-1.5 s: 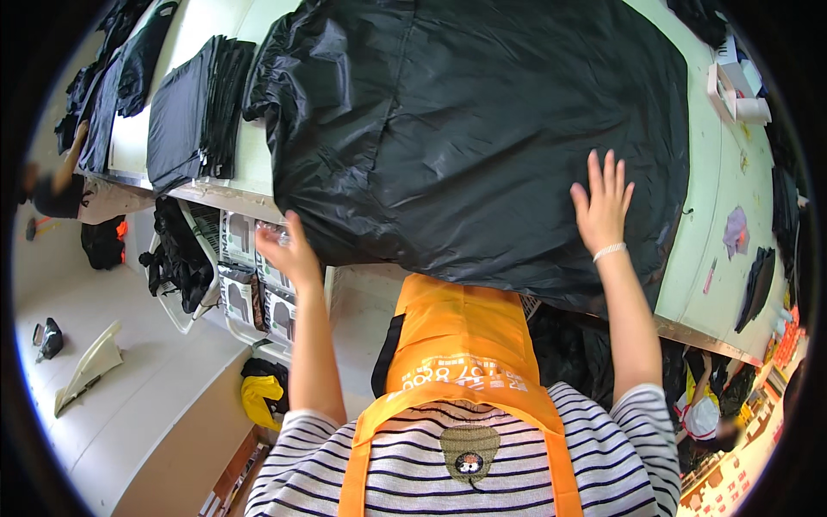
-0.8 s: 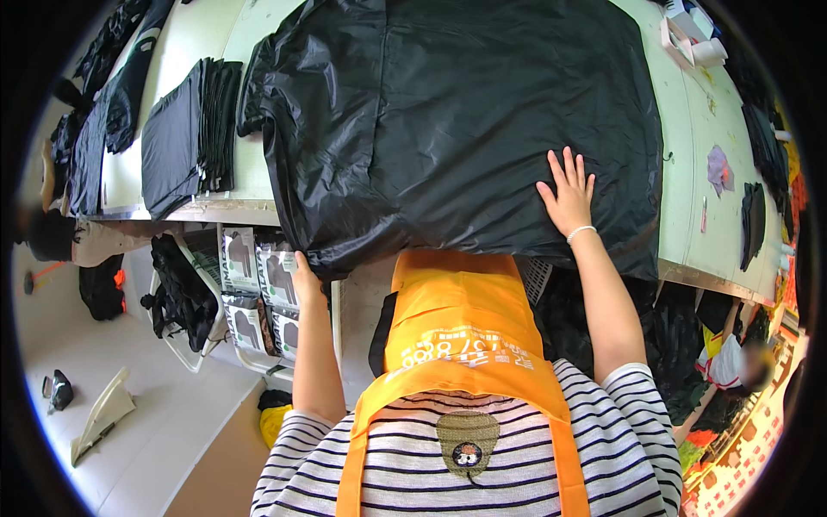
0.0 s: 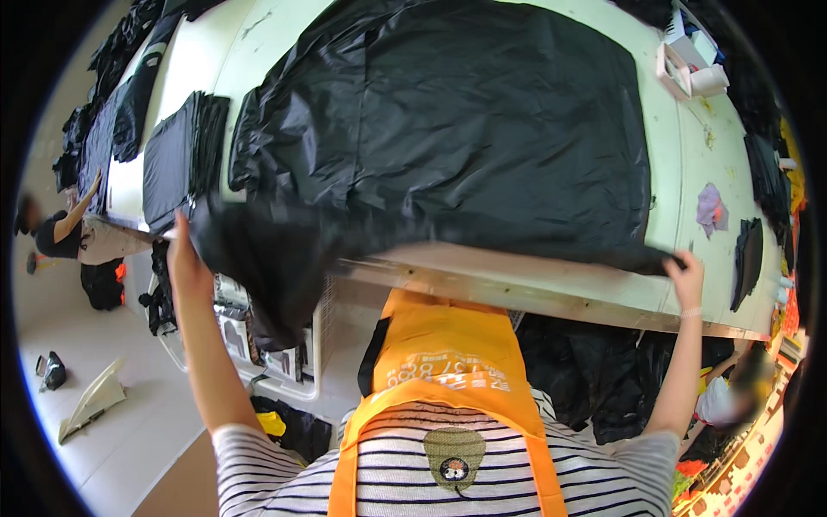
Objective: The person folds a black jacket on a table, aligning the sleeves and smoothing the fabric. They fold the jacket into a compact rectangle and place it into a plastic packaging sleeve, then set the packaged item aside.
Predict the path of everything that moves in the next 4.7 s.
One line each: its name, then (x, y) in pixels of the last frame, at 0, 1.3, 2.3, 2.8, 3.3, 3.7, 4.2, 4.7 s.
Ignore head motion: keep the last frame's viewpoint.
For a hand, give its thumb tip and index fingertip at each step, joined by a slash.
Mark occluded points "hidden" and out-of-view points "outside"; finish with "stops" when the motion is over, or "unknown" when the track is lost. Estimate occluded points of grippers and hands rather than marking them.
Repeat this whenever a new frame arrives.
black jacket: (439, 149) (440, 136) (448, 134) (504, 134) (495, 128) (476, 108) (476, 114) (456, 177)
left hand: (181, 215)/(202, 200) (264, 194)/(255, 193) (262, 187)/(258, 187) (438, 174)/(437, 120) (431, 175)/(424, 121) (385, 58)/(373, 50) (362, 12)/(345, 17) (298, 217)/(289, 176)
right hand: (666, 258)/(669, 253) (640, 214)/(660, 210) (613, 159)/(625, 155) (669, 212)/(665, 220) (626, 171)/(639, 161) (623, 100)/(626, 76) (603, 70)/(603, 65) (587, 251)/(584, 213)

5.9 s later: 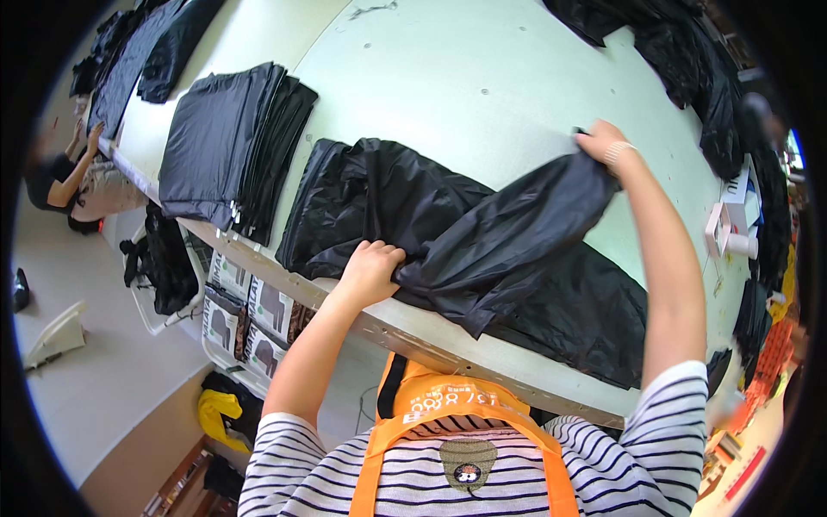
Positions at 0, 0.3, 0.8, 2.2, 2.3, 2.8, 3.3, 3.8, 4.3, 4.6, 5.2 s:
black jacket: (465, 252) (482, 264) (496, 276) (587, 304) (589, 304) (557, 306) (544, 291) (528, 292) (511, 280) stops
left hand: (394, 280)/(400, 264) (392, 277)/(400, 262) (369, 170)/(353, 120) (583, 307)/(598, 256) (606, 322)/(625, 274) (576, 338)/(606, 306) (575, 336)/(605, 307) (424, 190)/(396, 157) (392, 157)/(373, 130) (385, 160)/(365, 146) (343, 151)/(342, 134)
right hand: (580, 142)/(597, 140) (703, 318)/(707, 335) outside (646, 365)/(638, 367) (645, 363)/(636, 363) (610, 381)/(615, 381) (638, 366)/(655, 354) (632, 354)/(649, 343) (626, 351)/(642, 345) stops

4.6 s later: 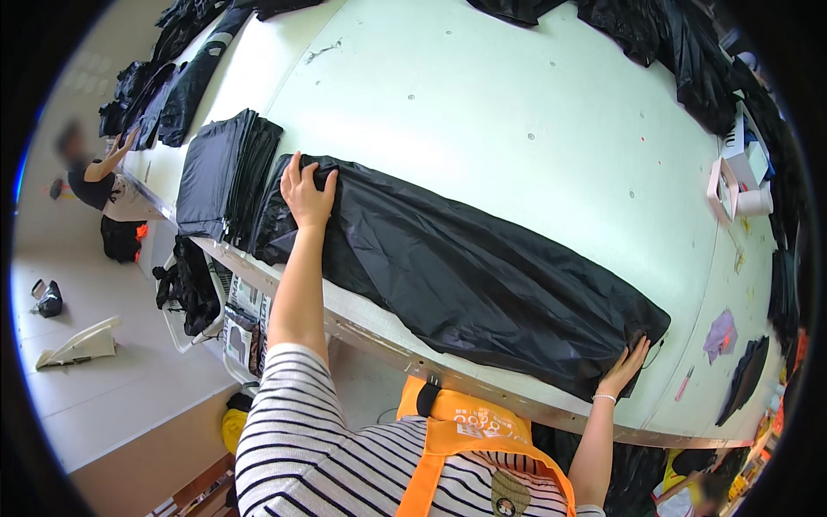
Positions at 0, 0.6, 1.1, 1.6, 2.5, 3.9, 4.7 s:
black jacket: (459, 274) (462, 276) (478, 286) (500, 296) (473, 267) (417, 255) (368, 222)
left hand: (332, 175)/(315, 166) (304, 173)/(304, 160) (333, 151)/(315, 131) (560, 358)/(592, 313) (516, 232)/(525, 245) (481, 306)/(492, 255) (304, 97)/(303, 89)
right hand: (628, 347)/(646, 336) (628, 347)/(646, 337) (620, 343)/(643, 335) (638, 355)/(642, 351) (595, 263)/(605, 238) (510, 279)/(515, 246) (364, 15)/(372, 21)

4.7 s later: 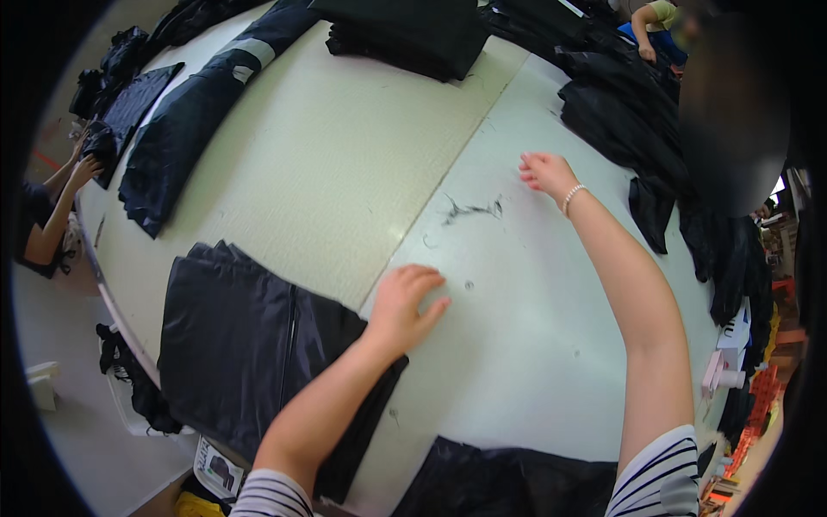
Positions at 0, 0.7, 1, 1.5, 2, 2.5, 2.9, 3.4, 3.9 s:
black jacket: (510, 481) (510, 481) (510, 481) (510, 481) (510, 481) (510, 481) (510, 481) (488, 467) (503, 487)
folded black pants: (407, 26) (404, 23) (415, 47) (437, 148) (505, 271) outside (599, 516) (591, 509) (591, 509)
left hand: (447, 304)/(444, 282) (447, 307)/(449, 295) (440, 301)/(444, 284) (332, 200)/(346, 186) (341, 251)/(367, 217) outside (537, 512)/(526, 505) (501, 442)/(473, 423) (429, 507)/outside
right hand: (525, 157)/(523, 166) (450, 78)/(482, 56) (460, 116)/(486, 93) (512, 271)/(538, 228) (564, 306)/(565, 273) (664, 499)/(664, 485) (609, 506)/(631, 491) (575, 515)/(590, 500) outside/(585, 506)

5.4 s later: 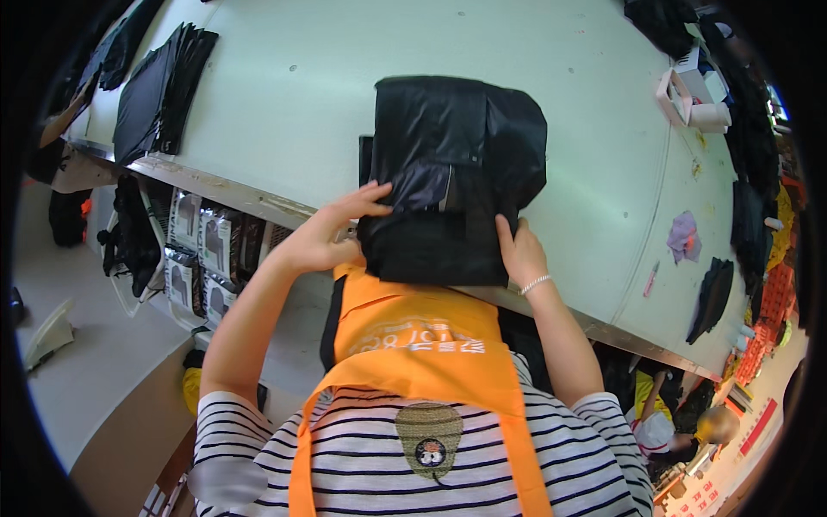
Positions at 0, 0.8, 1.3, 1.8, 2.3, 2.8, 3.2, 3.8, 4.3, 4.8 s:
black jacket: (452, 174) (423, 188) (434, 177) (440, 179) (441, 181) (436, 183) (436, 175) (365, 96) (353, 99) (405, 90)
black plastic packaging sleeve: (145, 101) (145, 101) (145, 101) (145, 101) (145, 101) (145, 101) (145, 101) (145, 101) (148, 103) (211, 63)
left hand: (363, 234)/(380, 210) (378, 196)/(344, 180) (381, 154)/(377, 169) (406, 223)/(345, 189) (409, 237)/(351, 205) (388, 212)/(357, 209) (411, 215)/(365, 200) (365, 179)/(362, 155) (182, 86)/(169, 82) (251, 120)/(252, 92)
right hand: (497, 216)/(516, 227) (430, 181)/(439, 140) (429, 173)/(440, 132) (471, 212)/(481, 179) (508, 186)/(532, 175) (488, 184)/(516, 175) (459, 191)/(531, 160) (315, 157)/(356, 108) (337, 158)/(345, 106) (377, 133)/(397, 112)

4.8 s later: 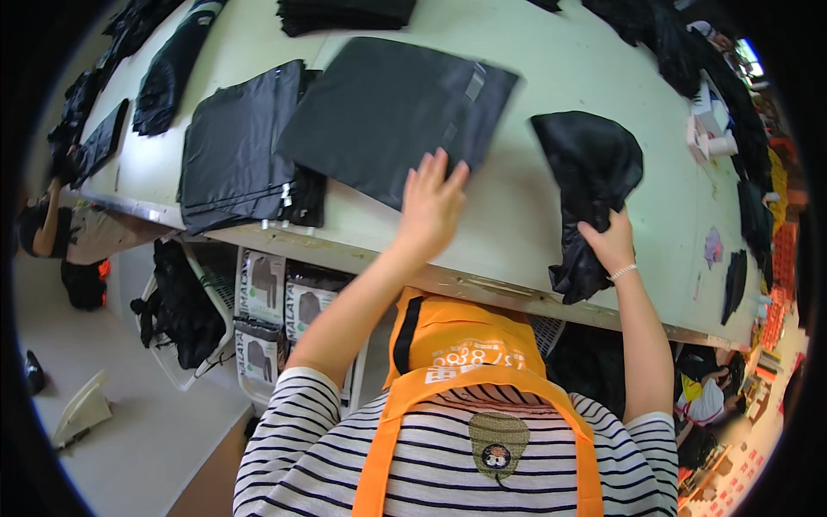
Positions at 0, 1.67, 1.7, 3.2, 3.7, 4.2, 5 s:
black jacket: (591, 187) (547, 258) (550, 257) (599, 241) (547, 228) (567, 227) (612, 234)
black plastic packaging sleeve: (394, 119) (575, 164) (576, 167) (614, 213) (581, 171) (593, 170) (627, 186)
left hand: (456, 198)/(457, 168) (489, 229)/(482, 234) (499, 243)/(488, 246) (507, 261)/(550, 223) (527, 252)/(529, 233) (551, 286)/(540, 279) (597, 246)/(642, 237)
right hand: (586, 226)/(592, 208) (550, 293)/(557, 281) (550, 292)/(558, 280) (604, 219)/(605, 203) (557, 206)/(569, 209) (569, 261)/(562, 247) (588, 258)/(579, 254)

